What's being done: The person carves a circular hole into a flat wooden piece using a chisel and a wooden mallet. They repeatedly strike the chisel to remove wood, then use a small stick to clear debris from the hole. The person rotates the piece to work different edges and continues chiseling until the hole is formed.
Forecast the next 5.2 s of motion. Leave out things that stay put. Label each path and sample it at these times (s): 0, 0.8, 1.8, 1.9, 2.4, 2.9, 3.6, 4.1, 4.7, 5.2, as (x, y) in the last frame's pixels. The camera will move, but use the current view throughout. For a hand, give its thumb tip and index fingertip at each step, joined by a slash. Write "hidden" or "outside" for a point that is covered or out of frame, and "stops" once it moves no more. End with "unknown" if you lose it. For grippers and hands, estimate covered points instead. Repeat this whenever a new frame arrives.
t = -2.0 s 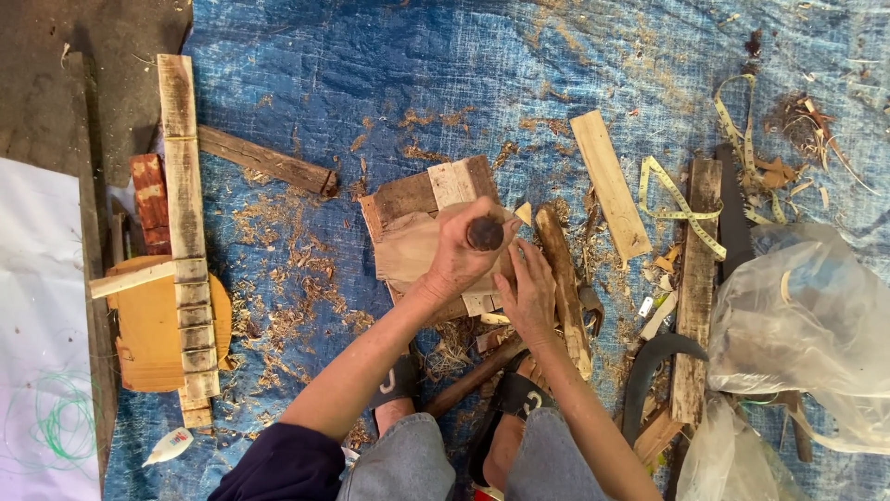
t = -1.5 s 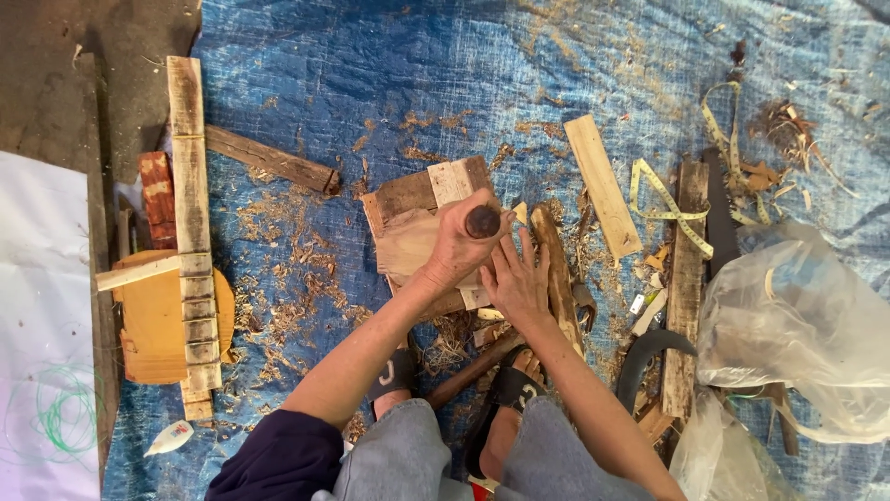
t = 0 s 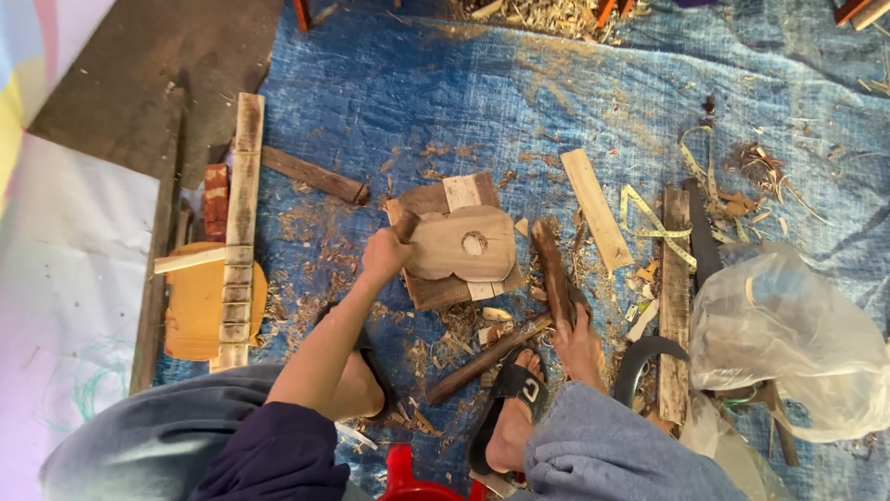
wood-handled chisel: (398, 245) (392, 263) (389, 260) (386, 257) (381, 247) (387, 245) (395, 246) (396, 253) stops
wooden club mallet: (558, 289) (517, 268) (556, 298) stops
flat wooden piece with round hole: (456, 245) (459, 243) (463, 244) (464, 244) (470, 247) (478, 250) (488, 246) (485, 256) (457, 241) (461, 245)
right hand: (555, 325)/(579, 301) (516, 313)/(534, 278) (545, 254)/(562, 237) (526, 238)/(538, 225) (505, 236)/(511, 229) (517, 240)/(521, 238) (524, 241)/(536, 231) (537, 234)/(532, 242) (498, 256)/(513, 227) (496, 265)/(516, 232)

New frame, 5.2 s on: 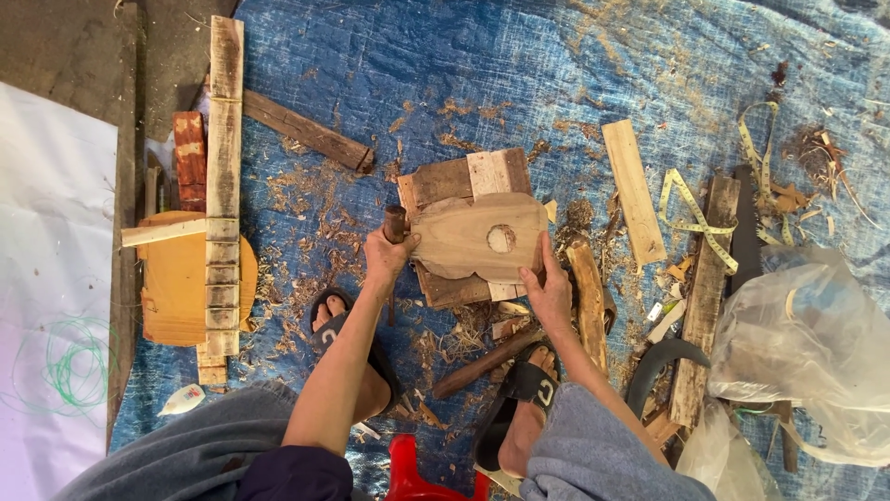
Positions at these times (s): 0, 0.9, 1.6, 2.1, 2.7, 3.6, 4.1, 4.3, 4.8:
wood-handled chisel: (394, 239) (467, 235) (496, 235) (499, 239) (497, 234) (514, 219) (508, 232) (526, 211) (522, 205)
wooden club mallet: (590, 306) (590, 306) (590, 306) (590, 306) (591, 309) (538, 246) (517, 256) (716, 176) outside
left hand: (418, 238)/(411, 228) (510, 215)/(492, 228) (533, 225)/(519, 234) (535, 230)/(520, 239) (530, 227)/(518, 231) (548, 212)/(530, 215) (544, 224)/(535, 222) (551, 216)/(541, 215) (550, 205)/(533, 211)
right hand: (519, 268)/(545, 231) (516, 272)/(542, 237) (515, 272)/(541, 236) (515, 271)/(542, 235) (573, 299)/(616, 277) (552, 284)/(584, 235) (547, 298)/(559, 258) (629, 262)/(702, 212) (734, 213)/(860, 162)

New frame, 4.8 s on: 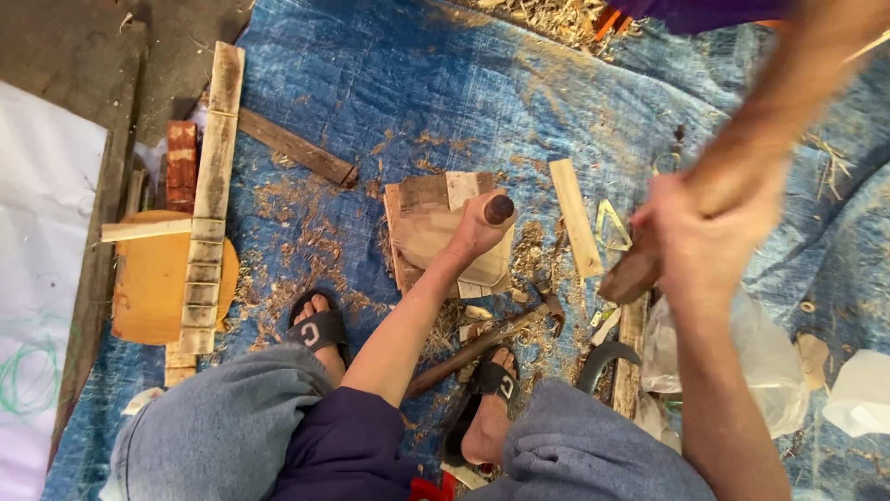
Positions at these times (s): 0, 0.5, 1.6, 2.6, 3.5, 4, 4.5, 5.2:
wood-handled chisel: (494, 214) (497, 214) (495, 217) (503, 163) (495, 206) (495, 208) (496, 209) (433, 166)
wooden club mallet: (744, 150) (782, 171) (538, 258) (515, 259) (795, 144) (759, 144) (532, 246) (505, 247)
left hand: (516, 215)/(503, 219) (516, 220)/(509, 218) (517, 218)/(509, 217) (513, 162)/(513, 157) (510, 199)/(503, 203) (513, 206)/(506, 205) (515, 212)/(510, 204) (445, 156)/(446, 155)
right hand: (644, 190)/(710, 161) (604, 254)/(627, 225) (507, 262)/(544, 254) (483, 264)/(515, 265) (639, 191)/(719, 145) (559, 222)/(585, 193) (501, 259)/(525, 250) (481, 262)/(509, 258)

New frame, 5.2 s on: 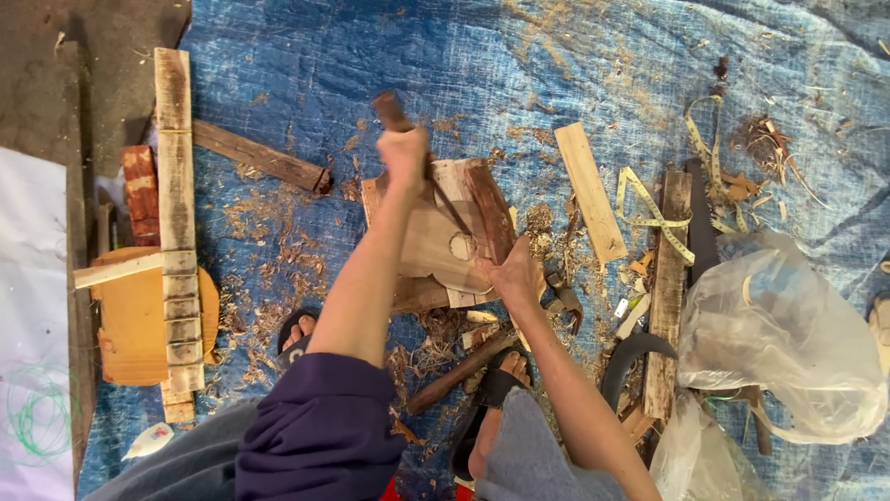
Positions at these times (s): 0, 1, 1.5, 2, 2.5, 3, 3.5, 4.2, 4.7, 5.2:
wood-handled chisel: (412, 153) (441, 237) (424, 241) (451, 236) (485, 205) (495, 206) (483, 208) (385, 201) (301, 237) (328, 241)
wooden club mallet: (501, 244) (505, 248) (503, 247) (503, 248) (638, 210) (714, 189) (571, 248) (512, 244) (552, 277) (544, 274)
left hand: (424, 138)/(425, 138) (475, 234)/(467, 232) (457, 221)/(445, 233) (484, 228)/(474, 233) (503, 201)/(493, 206) (513, 209)/(508, 204) (508, 206)/(499, 203) (385, 175)/(378, 181) (305, 217)/(290, 220) (463, 255)/(458, 247)
right hand: (476, 260)/(510, 251) (480, 260)/(512, 251) (477, 261)/(512, 251) (479, 261)/(511, 251) (580, 251)/(641, 200) (583, 263)/(644, 222) (532, 259)/(562, 231) (485, 259)/(520, 247) (526, 281)/(557, 276) (506, 239)/(508, 242)

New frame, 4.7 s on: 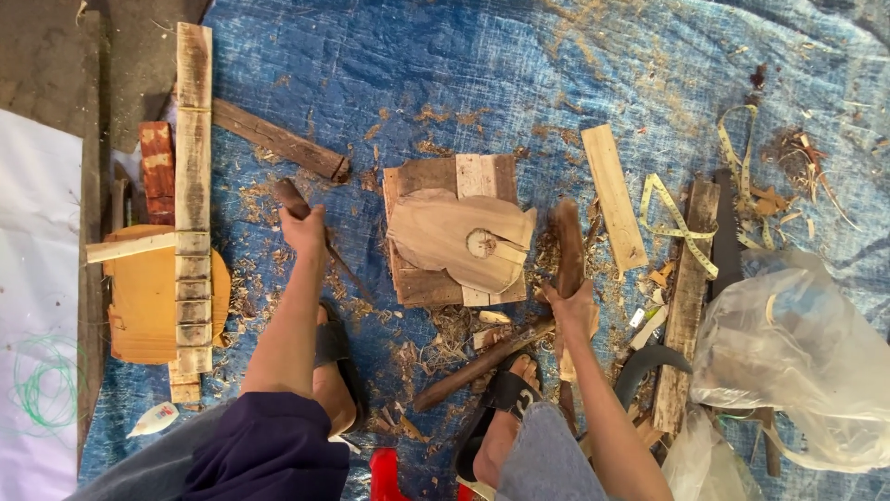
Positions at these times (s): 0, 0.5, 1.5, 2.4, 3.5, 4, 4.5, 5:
wood-handled chisel: (314, 227) (343, 235) stops
thin wooden splinter: (510, 244) (507, 254) (504, 264) stops
left hand: (320, 207)/(304, 209) (478, 256)/(474, 248) (491, 274)/(484, 247) (485, 277)/(497, 257) (487, 279)/(495, 257) (489, 277)/(500, 250) (487, 276)/(500, 249) (487, 282)/(490, 252)
right hand: (540, 287)/(572, 283) (524, 243)/(526, 246) (523, 258)/(525, 260) (520, 261)/(522, 267) (530, 265)/(526, 270) (523, 264)/(525, 271) (515, 263)/(520, 277) (517, 264)/(524, 264)

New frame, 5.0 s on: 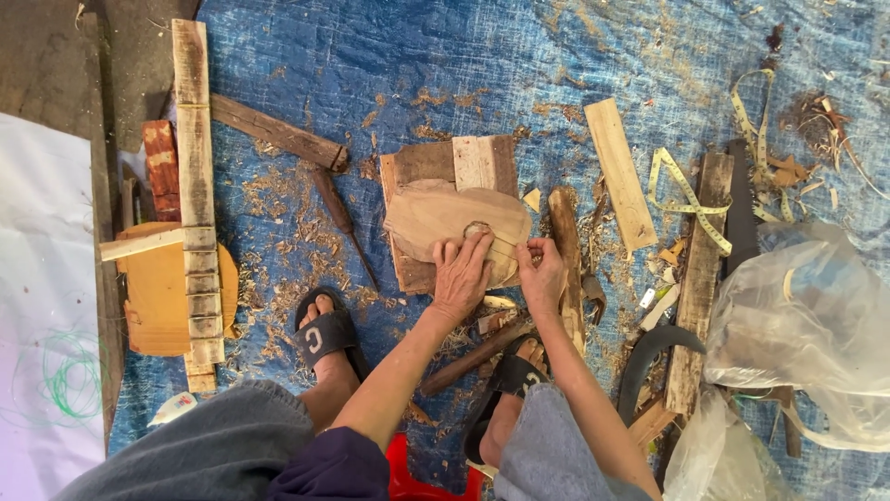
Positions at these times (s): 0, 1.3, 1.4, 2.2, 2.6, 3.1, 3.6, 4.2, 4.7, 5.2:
wooden club mallet: (569, 270) (569, 270) (569, 270) (569, 270) (569, 270) (569, 270) (565, 267) (498, 260) (548, 265) (568, 303)
flat wooden piece with round hole: (456, 230) (453, 235) (451, 236) (450, 236) (452, 234) (446, 216) (448, 222) (441, 217) (448, 220) (448, 220)
thin wooden splinter: (509, 244) (508, 250) (506, 250) (502, 249) (504, 256) (484, 251) hidden hidden hidden hidden
left hand: (490, 264)/(491, 234) (503, 239)/(496, 240) (503, 238)/(495, 240) (494, 240)/(490, 241) (494, 243)/(488, 244) (490, 263)/(473, 234) (465, 269)/(481, 246) (466, 268)/(467, 256) (456, 271)/(459, 256) (420, 268)/(403, 259)
right hand: (521, 245)/(528, 245) (515, 249)/(514, 256) (515, 249)/(514, 257) (513, 252)/(511, 261) (510, 257)/(512, 270) (492, 259)/(500, 273) (554, 283)/(578, 266) (500, 294)/(511, 247) (534, 291)/(569, 253) (561, 279)/(575, 257)

